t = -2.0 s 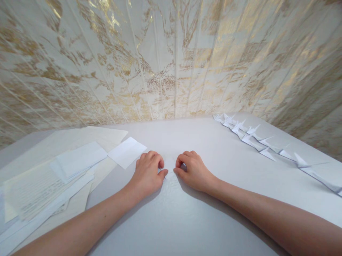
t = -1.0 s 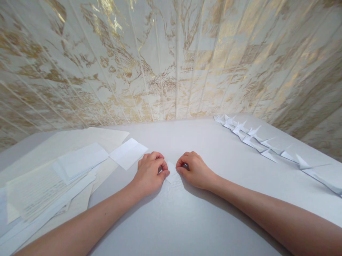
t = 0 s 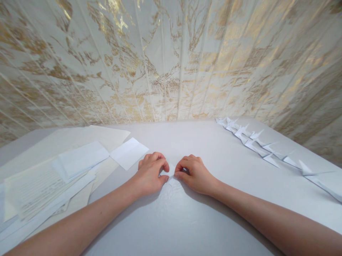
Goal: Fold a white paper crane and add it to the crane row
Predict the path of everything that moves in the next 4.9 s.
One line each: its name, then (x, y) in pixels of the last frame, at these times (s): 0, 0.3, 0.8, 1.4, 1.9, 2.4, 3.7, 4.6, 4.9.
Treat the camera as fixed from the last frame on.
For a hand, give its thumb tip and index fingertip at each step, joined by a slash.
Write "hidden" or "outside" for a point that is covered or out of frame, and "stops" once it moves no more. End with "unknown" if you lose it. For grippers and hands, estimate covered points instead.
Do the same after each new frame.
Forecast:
folded white origami paper: (172, 174) (171, 175) (172, 174) (172, 174) (173, 175) (172, 177) (170, 174) (166, 179) (168, 182)
left hand: (165, 176)/(167, 173) (164, 177)/(167, 173) (168, 169)/(166, 174) (167, 172)/(166, 175) (167, 173)/(167, 176) (171, 173)/(166, 176) (165, 178)/(163, 174) (162, 175)/(170, 157) (163, 174)/(173, 157)
right hand: (176, 173)/(176, 176) (175, 173)/(177, 174) (174, 174)/(177, 175) (178, 172)/(179, 173) (181, 169)/(178, 171) (178, 171)/(179, 171) (178, 173)/(179, 175) (175, 185)/(170, 188) (179, 178)/(171, 186)

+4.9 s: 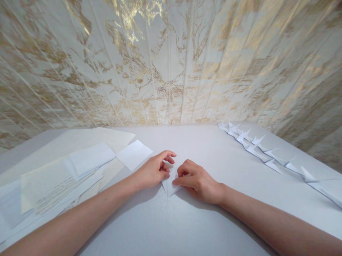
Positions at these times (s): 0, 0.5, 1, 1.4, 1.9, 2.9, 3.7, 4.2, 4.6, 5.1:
folded white origami paper: (171, 183) (172, 188) (173, 188) (173, 188) (173, 188) (174, 189) (173, 186) (173, 185) (173, 181) (178, 178)
left hand: (166, 175)/(176, 159) (164, 188)/(168, 193) (167, 190)/(167, 195) (165, 189)/(167, 193) (170, 188)/(167, 189) (169, 190)/(167, 190) (172, 190)/(166, 189) (173, 190)/(169, 177) (170, 189)/(165, 184) (172, 178)/(173, 179)
right hand: (182, 180)/(174, 187) (177, 187)/(177, 192) (180, 183)/(179, 188) (179, 183)/(179, 188) (179, 184)/(180, 188) (177, 184)/(178, 181) (183, 189)/(173, 195) (180, 183)/(176, 181) (180, 185)/(182, 183) (186, 175)/(183, 180)

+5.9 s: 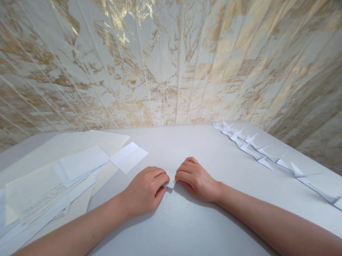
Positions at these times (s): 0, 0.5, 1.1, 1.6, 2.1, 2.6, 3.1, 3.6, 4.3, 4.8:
left hand: (163, 185)/(168, 186) (168, 190)/(166, 193) (165, 187)/(163, 193) (165, 184)/(163, 191) (164, 184)/(162, 189) (164, 183)/(163, 190) (162, 186)/(165, 181) (163, 190)/(166, 188) (166, 184)/(164, 192) (165, 184)/(164, 191)
right hand: (180, 177)/(177, 183) (175, 187)/(175, 191) (179, 184)/(178, 187) (178, 182)/(178, 186) (178, 183)/(178, 188) (170, 186)/(178, 186) (181, 184)/(171, 175) (183, 181)/(172, 181) (181, 186)/(176, 187) (179, 186)/(177, 189)

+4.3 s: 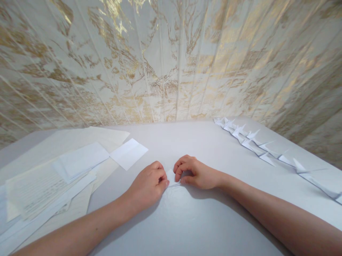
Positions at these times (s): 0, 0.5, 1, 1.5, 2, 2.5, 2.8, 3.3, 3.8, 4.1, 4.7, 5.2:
folded white origami paper: (172, 180) (172, 180) (171, 180) (170, 180) (170, 180) (170, 180) (169, 179) (169, 182) (172, 186) (172, 187) stops
left hand: (166, 181)/(165, 188) (166, 181)/(164, 187) (165, 180)/(164, 187) (166, 182)/(166, 187) (164, 182)/(165, 181) (157, 185)/(163, 180) (161, 185)/(163, 177) (159, 177)/(163, 175) (167, 185)/(168, 182) (166, 190)/(170, 189) (169, 188)/(170, 191) (166, 189)/(170, 190)
right hand: (182, 183)/(177, 184) (180, 182)/(178, 185) (180, 179)/(180, 184) (174, 180)/(178, 185) (177, 183)/(176, 180) (178, 183)/(168, 171) (178, 183)/(168, 170) (176, 181)/(174, 175) (181, 180)/(174, 183) (177, 185)/(176, 188) (176, 182)/(176, 185) (174, 182)/(176, 184)

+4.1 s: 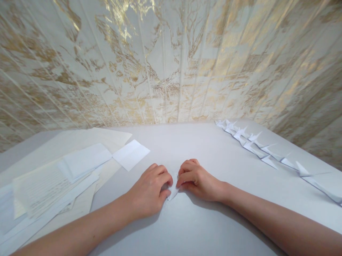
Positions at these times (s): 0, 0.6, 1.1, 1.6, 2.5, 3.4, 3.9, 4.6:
left hand: (167, 191)/(171, 190) (171, 189)/(171, 192) (168, 190)/(171, 191) (173, 189)/(170, 192) (174, 190)/(171, 192) (174, 180)/(171, 191) (169, 186)/(170, 193) (176, 192)/(171, 191)
right hand: (178, 186)/(177, 189) (177, 183)/(178, 186) (176, 184)/(177, 186) (176, 183)/(178, 186) (178, 182)/(179, 185) (177, 180)/(179, 182) (178, 185)/(177, 182) (178, 184)/(179, 186)

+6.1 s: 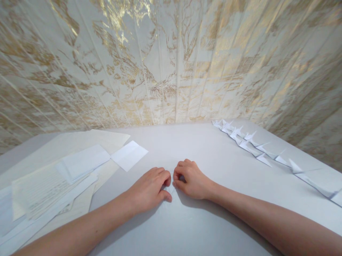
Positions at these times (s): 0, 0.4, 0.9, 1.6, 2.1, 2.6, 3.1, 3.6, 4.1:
folded white origami paper: (170, 189) (170, 189) (170, 188) (168, 191) (170, 187) (170, 186) (170, 185) (172, 173) (169, 170)
left hand: (172, 196)/(166, 190) (172, 199)/(167, 188) (172, 196)/(170, 186) (171, 186)/(164, 185) (165, 178)/(168, 178) (166, 181)/(170, 179) (167, 183)/(170, 179) (171, 184)/(170, 177) (170, 171)/(162, 178)
right hand: (175, 181)/(176, 184) (177, 180)/(178, 182) (177, 179)/(177, 182) (172, 182)/(177, 182) (174, 190)/(172, 181) (174, 187)/(173, 180) (174, 183)/(173, 180) (176, 168)/(176, 174) (172, 176)/(173, 169)

